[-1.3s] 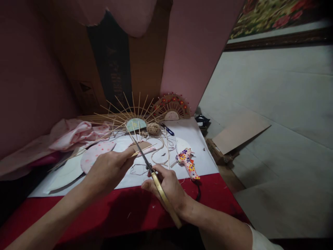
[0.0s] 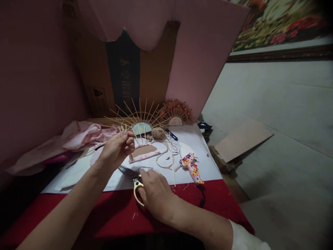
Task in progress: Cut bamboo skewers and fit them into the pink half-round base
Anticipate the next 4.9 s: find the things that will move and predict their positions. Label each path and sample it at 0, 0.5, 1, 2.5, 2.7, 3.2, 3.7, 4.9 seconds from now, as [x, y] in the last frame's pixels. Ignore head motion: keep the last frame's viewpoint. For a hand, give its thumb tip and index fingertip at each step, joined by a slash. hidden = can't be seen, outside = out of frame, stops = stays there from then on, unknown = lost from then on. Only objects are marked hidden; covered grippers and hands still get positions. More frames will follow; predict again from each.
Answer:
bunch of short bamboo sticks: [123, 138] [133, 154] [143, 151] [149, 152] [149, 153] [152, 152] [154, 161] [166, 155]
long bamboo skewer: [172, 158] [172, 158] [173, 153] [168, 118] [166, 118] [169, 112] [173, 122] [177, 135]
left hand: [129, 133]/[133, 136] [137, 143]/[137, 147] [147, 142]/[150, 149] [156, 151]/[157, 158] [157, 152]/[158, 158] [158, 154]/[155, 164] [159, 159]/[156, 171] [164, 165]/[170, 171]
right hand: [143, 187]/[140, 179] [171, 164]/[170, 162] [174, 165]/[172, 159] [156, 151]/[153, 154] [156, 150]/[154, 153] [155, 149]/[153, 152] [158, 151]/[158, 157] [169, 142]/[170, 148]

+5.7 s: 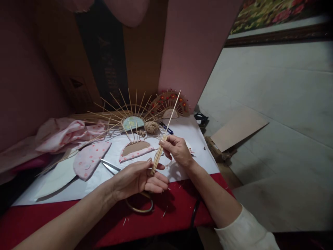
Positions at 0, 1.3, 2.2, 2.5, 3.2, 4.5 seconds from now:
bunch of short bamboo sticks: [157, 158] [154, 158] [158, 155] [143, 164] [136, 164] [146, 157]
long bamboo skewer: [166, 131] [192, 99] [212, 95] [211, 103] [162, 95] [156, 126]
left hand: [155, 161]/[166, 168] [147, 153]/[159, 159] [134, 144]/[160, 154] [132, 145]/[157, 149] [130, 147]/[144, 152] [152, 157]/[154, 160]
right hand: [161, 141]/[164, 148] [156, 156]/[156, 159] [162, 151]/[161, 156] [148, 163]/[146, 166] [134, 163]/[136, 170] [145, 152]/[147, 160]

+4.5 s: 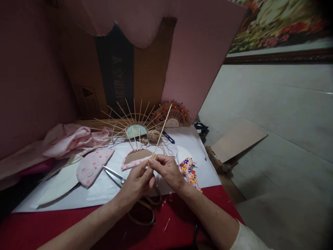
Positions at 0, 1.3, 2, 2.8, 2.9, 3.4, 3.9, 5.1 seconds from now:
gold-handled scissors: [131, 192] [131, 192] [131, 192] [135, 195] [141, 191] [190, 178] [175, 182] [161, 181]
bunch of short bamboo sticks: [150, 165] [131, 169] [133, 170] [125, 155] [124, 152] [130, 150] [122, 148] [140, 168]
long bamboo skewer: [161, 135] [129, 146] [128, 146] [127, 121] [127, 118] [138, 120] [134, 119] [161, 150]
left hand: [156, 165]/[158, 169] [135, 154]/[135, 154] [136, 155]/[134, 155] [132, 146]/[133, 153] [130, 146]/[132, 153] [137, 149]/[136, 158] [129, 145]/[127, 154] [144, 166]/[141, 182]
right hand: [150, 161]/[151, 168] [141, 179]/[144, 186] [135, 186]/[142, 189] [144, 207]/[135, 191] [147, 208]/[142, 180] [200, 181]/[180, 176] [181, 190]/[168, 184] [159, 190]/[159, 186]

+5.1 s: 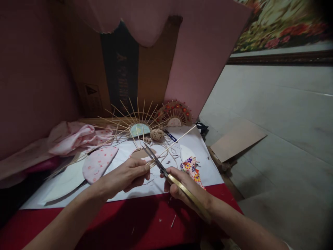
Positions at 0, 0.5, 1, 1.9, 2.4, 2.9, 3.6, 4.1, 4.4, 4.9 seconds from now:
gold-handled scissors: [170, 178] [166, 177] [167, 179] [167, 183] [166, 182] [165, 182] [168, 176] [161, 195] [144, 199] [145, 201]
bunch of short bamboo sticks: [147, 165] [147, 166] [147, 168] [146, 159] [143, 162] [142, 160] [141, 153] [139, 153] [134, 148] [122, 152]
long bamboo skewer: [169, 148] [169, 148] [171, 150] [169, 142] [166, 144] [160, 151] [150, 162] [150, 162] [150, 162] [147, 157]
left hand: [152, 163]/[149, 179] [153, 165]/[147, 181] [154, 169]/[145, 183] [149, 159]/[146, 171] [149, 160]/[141, 172] [151, 161]/[154, 167] [146, 155]/[138, 168] [143, 148]/[142, 163] [140, 145]/[138, 155] [129, 142]/[129, 146]
right hand: [170, 187]/[166, 183] [164, 186]/[165, 183] [159, 194]/[162, 183] [153, 198]/[159, 182] [153, 195]/[158, 182] [154, 195]/[160, 183] [157, 182]/[163, 175] [158, 206]/[163, 189] [151, 205]/[148, 194] [156, 165]/[154, 168]

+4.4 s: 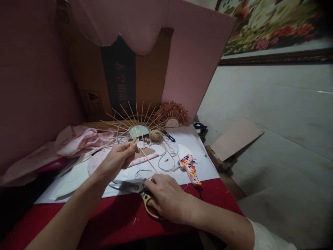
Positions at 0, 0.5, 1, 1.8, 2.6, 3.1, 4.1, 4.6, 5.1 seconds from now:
bunch of short bamboo sticks: [133, 146] [123, 151] [134, 159] [136, 157] [128, 152] [133, 157] [132, 156] [132, 157] [137, 161]
long bamboo skewer: [148, 160] [146, 156] [148, 163] [145, 166] [138, 160] [138, 159] [131, 151] [131, 152] [138, 154]
left hand: [138, 143]/[137, 153] [129, 141]/[129, 145] [140, 146]/[139, 151] [142, 147]/[144, 150] [129, 145]/[130, 144] [133, 147]/[135, 146] [131, 146]/[133, 145] [131, 147]/[132, 147] [142, 148]/[141, 152]
right hand: [150, 197]/[148, 188] [155, 163]/[153, 166] [147, 167]/[151, 170] [144, 171]/[147, 176] [144, 173]/[146, 176] [141, 168]/[145, 170] [142, 168]/[143, 176] [141, 171]/[143, 177] [151, 158]/[152, 166]

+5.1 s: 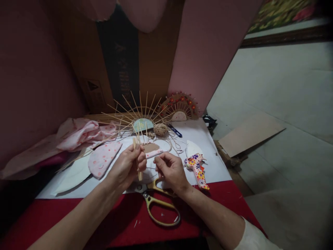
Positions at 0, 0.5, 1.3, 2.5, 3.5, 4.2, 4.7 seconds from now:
bunch of short bamboo sticks: [138, 160] [149, 172] [142, 168] [141, 166] [146, 171] stops
long bamboo skewer: [139, 153] [156, 163] [149, 164] [147, 164] [154, 173] [153, 161] [156, 154]
left hand: [144, 146]/[142, 150] [161, 158]/[160, 165] [153, 155]/[156, 155] [149, 155]/[155, 153] [157, 158]/[158, 160] [159, 159]/[161, 165] [159, 159]/[157, 167]
right hand: [154, 158]/[155, 165] [161, 148]/[163, 153] [152, 177]/[144, 175] [149, 175]/[146, 174] [161, 148]/[161, 154] [157, 150]/[160, 154] [157, 152]/[152, 150]

